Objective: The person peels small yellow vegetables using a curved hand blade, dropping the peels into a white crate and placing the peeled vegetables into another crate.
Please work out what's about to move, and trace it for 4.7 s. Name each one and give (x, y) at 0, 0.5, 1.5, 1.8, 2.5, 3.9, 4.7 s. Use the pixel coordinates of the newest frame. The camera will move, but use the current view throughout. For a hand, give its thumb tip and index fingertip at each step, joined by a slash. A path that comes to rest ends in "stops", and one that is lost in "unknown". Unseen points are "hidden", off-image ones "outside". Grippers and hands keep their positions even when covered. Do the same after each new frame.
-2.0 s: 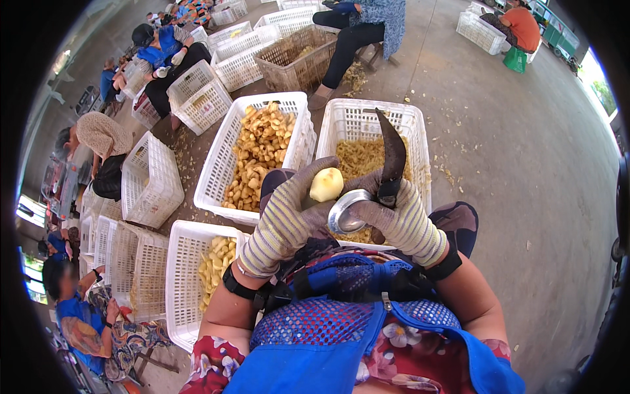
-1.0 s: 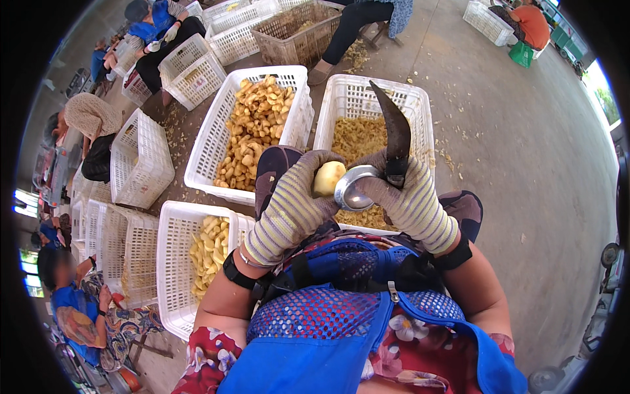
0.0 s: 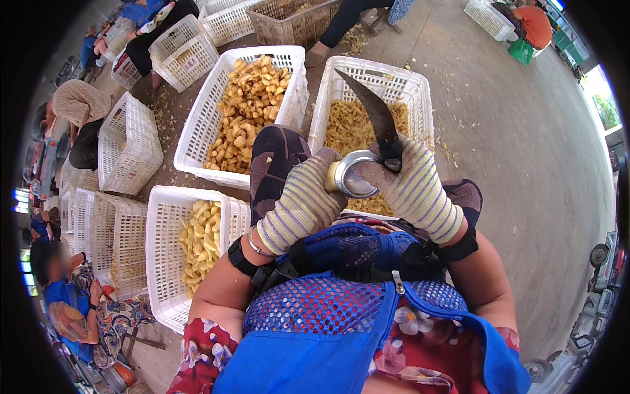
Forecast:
curved knife with wooden handle: (385, 133) (441, 110) (392, 103) (380, 108) (457, 126) (450, 119) (438, 128)
round metal scraper: (358, 174) (415, 138) (370, 139) (356, 145) (431, 135) (426, 129) (401, 147)
small round ginger piece: (332, 176) (326, 177) (340, 163) (356, 205) hidden hidden (377, 148)
left hand: (349, 197)/(347, 170) (343, 200)/(343, 176) (334, 194)/(334, 179) (337, 193)/(340, 182) (363, 132)/(360, 138) (344, 178)/(339, 185) (391, 166)/(393, 148)
right hand: (365, 172)/(375, 152) (418, 136)/(424, 126) (370, 143)/(379, 127) (361, 145)/(367, 136) (440, 131)/(437, 146) (434, 125)/(432, 134) (415, 149)/(406, 155)

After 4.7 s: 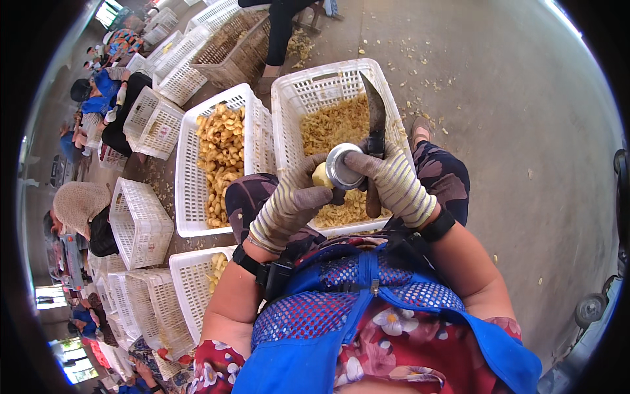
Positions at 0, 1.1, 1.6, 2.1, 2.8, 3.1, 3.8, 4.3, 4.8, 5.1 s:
curved knife with wooden handle: (377, 128) (336, 152) (333, 147) (326, 156) (312, 151) (357, 116) (311, 129) (320, 120) (294, 147) (284, 173)
round metal scraper: (345, 165) (304, 206) (302, 200) (298, 208) (300, 202) (343, 161) (308, 184) (309, 180) (291, 202) (279, 222)
small round ginger piece: (322, 176) (275, 193) (280, 191) (277, 194) (281, 204) (272, 212) (273, 231) (268, 233) (273, 236) (275, 238)
left hand: (335, 193)/(345, 165) (302, 208)/(265, 170) (311, 212)/(281, 175) (318, 212)/(292, 171) (315, 215)/(292, 184) (293, 213)/(278, 185) (294, 232)/(266, 185) (297, 252)/(275, 183) (301, 248)/(273, 174) (305, 235)/(278, 172)
right hand: (357, 164)/(355, 170) (316, 201)/(316, 198) (311, 194)/(310, 187) (307, 212)/(301, 198) (304, 201)/(309, 182) (346, 155)/(355, 143) (306, 184)/(315, 165) (307, 177)/(317, 158) (297, 190)/(302, 168) (286, 219)/(292, 190)

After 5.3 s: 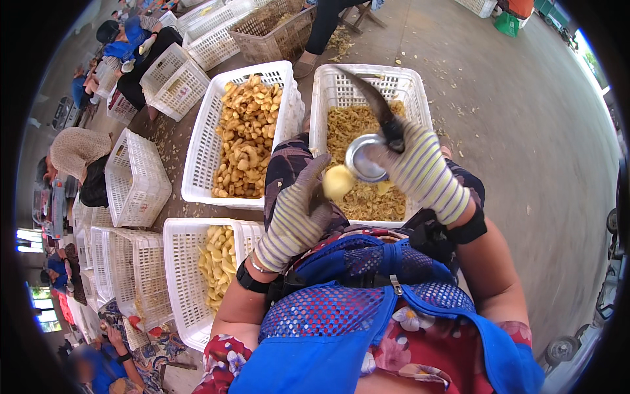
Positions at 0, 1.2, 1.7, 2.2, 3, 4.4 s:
curved knife with wooden handle: (384, 113) (450, 126) (469, 123) (469, 120) (445, 119) (466, 124)
round metal scraper: (367, 158) (429, 138) (447, 143) (449, 137) (427, 132) (443, 132)
small round ginger piece: (338, 181) hidden hidden hidden (390, 159) hidden
left hand: (331, 209)/(329, 158) (350, 200)/(344, 200) (325, 225)/(322, 225) (319, 225)/(316, 225) (400, 166)/(397, 168) (342, 152)/(339, 143)
right hand: (371, 151)/(376, 137) (441, 132)/(438, 140) (452, 134)/(450, 143) (454, 127)/(452, 139) (437, 120)/(431, 127) (452, 130)/(448, 136)

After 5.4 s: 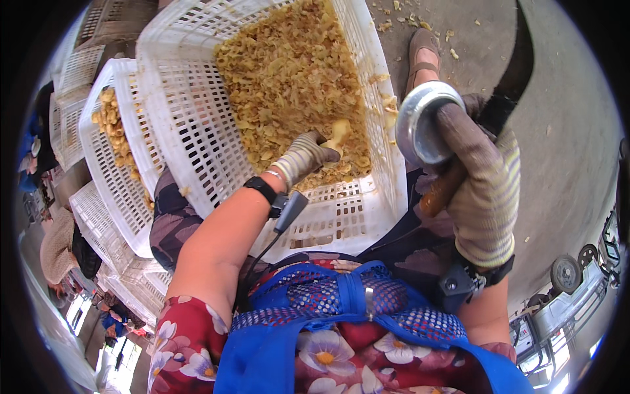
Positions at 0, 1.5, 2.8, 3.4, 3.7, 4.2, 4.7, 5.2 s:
curved knife with wooden handle: (505, 97) (208, 300) (168, 336) (185, 325) (185, 342) (184, 325) (180, 327) (175, 346)
round metal scraper: (429, 125) (238, 311) (202, 324) (214, 337) (213, 348) (212, 334) (215, 335) (204, 342)
long knobby ginger piece: (336, 139) (247, 297) (219, 328) (219, 340) (215, 334) (212, 340) (220, 349) (219, 320)
left hand: (335, 156)/(328, 144) (272, 321)/(265, 294) (240, 354)/(249, 323) (229, 355)/(236, 327) (216, 350)/(236, 321) (219, 362)/(230, 324) (219, 368)/(238, 334) (252, 340)/(240, 316)
right hand: (448, 117)/(440, 125) (238, 318)/(227, 296) (203, 338)/(194, 311) (218, 346)/(208, 323) (217, 357)/(207, 337) (218, 343)/(211, 324) (212, 347)/(200, 315) (208, 354)/(196, 330)

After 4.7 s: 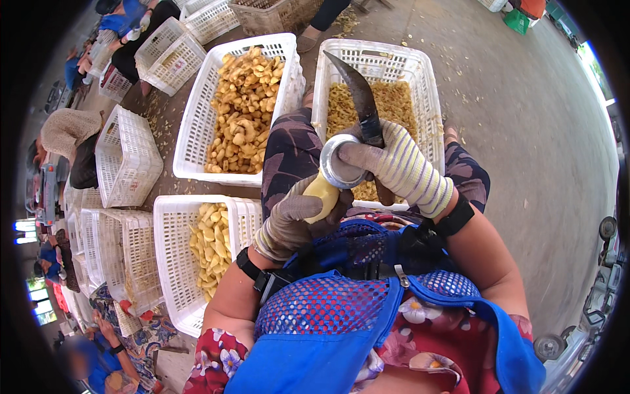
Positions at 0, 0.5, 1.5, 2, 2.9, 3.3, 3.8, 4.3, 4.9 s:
curved knife with wooden handle: (366, 110) (380, 100) (372, 99) (345, 108) (343, 124) (363, 104) (395, 93) (350, 115) (329, 126)
round metal scraper: (344, 162) (349, 147) (355, 139) (347, 143) (339, 156) (359, 131) (386, 120) (334, 161) (328, 157)
long knobby ginger piece: (321, 192) (322, 180) (322, 182) (321, 181) (314, 179) (319, 183) (322, 190) (315, 189) (319, 185)
left hand: (319, 198)/(350, 184) (348, 206)/(344, 185) (338, 206)/(330, 188) (338, 204)/(333, 191) (326, 203)/(335, 191) (325, 203)/(335, 202) (328, 207)/(335, 196) (334, 199)/(342, 190) (338, 204)/(335, 193)
right hand: (350, 155)/(350, 137) (360, 144)/(362, 127) (369, 136)/(371, 121) (355, 137)/(359, 125) (349, 145)/(355, 131) (364, 133)/(369, 118) (382, 117)/(388, 109) (334, 162)/(339, 155) (339, 145)/(346, 132)

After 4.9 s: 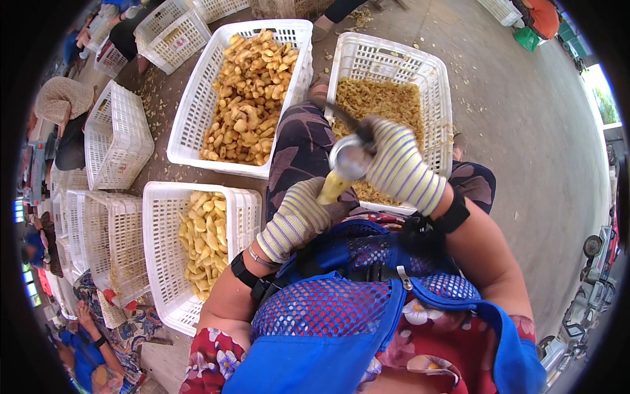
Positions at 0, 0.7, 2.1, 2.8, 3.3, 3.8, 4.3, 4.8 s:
curved knife with wooden handle: (354, 125) (335, 174) (320, 185) (387, 137) (328, 183) (355, 170) (431, 148) (362, 170)
long knobby ginger piece: (335, 185) (302, 164) (292, 179) (275, 187) (297, 171) (340, 170) (356, 173) (352, 165)
left hand: (354, 207)/(350, 194) (323, 185)/(328, 172) (319, 209)/(322, 195) (304, 213)/(307, 202) (325, 208)/(328, 188) (364, 189)/(364, 197) (378, 201)/(374, 198) (373, 189)/(367, 186)
right hand: (364, 147)/(370, 133) (363, 177)/(363, 166) (351, 189)/(354, 176) (409, 151)/(410, 141) (357, 195)/(358, 178) (389, 167)/(390, 160) (431, 158)/(434, 155) (394, 173)/(393, 163)

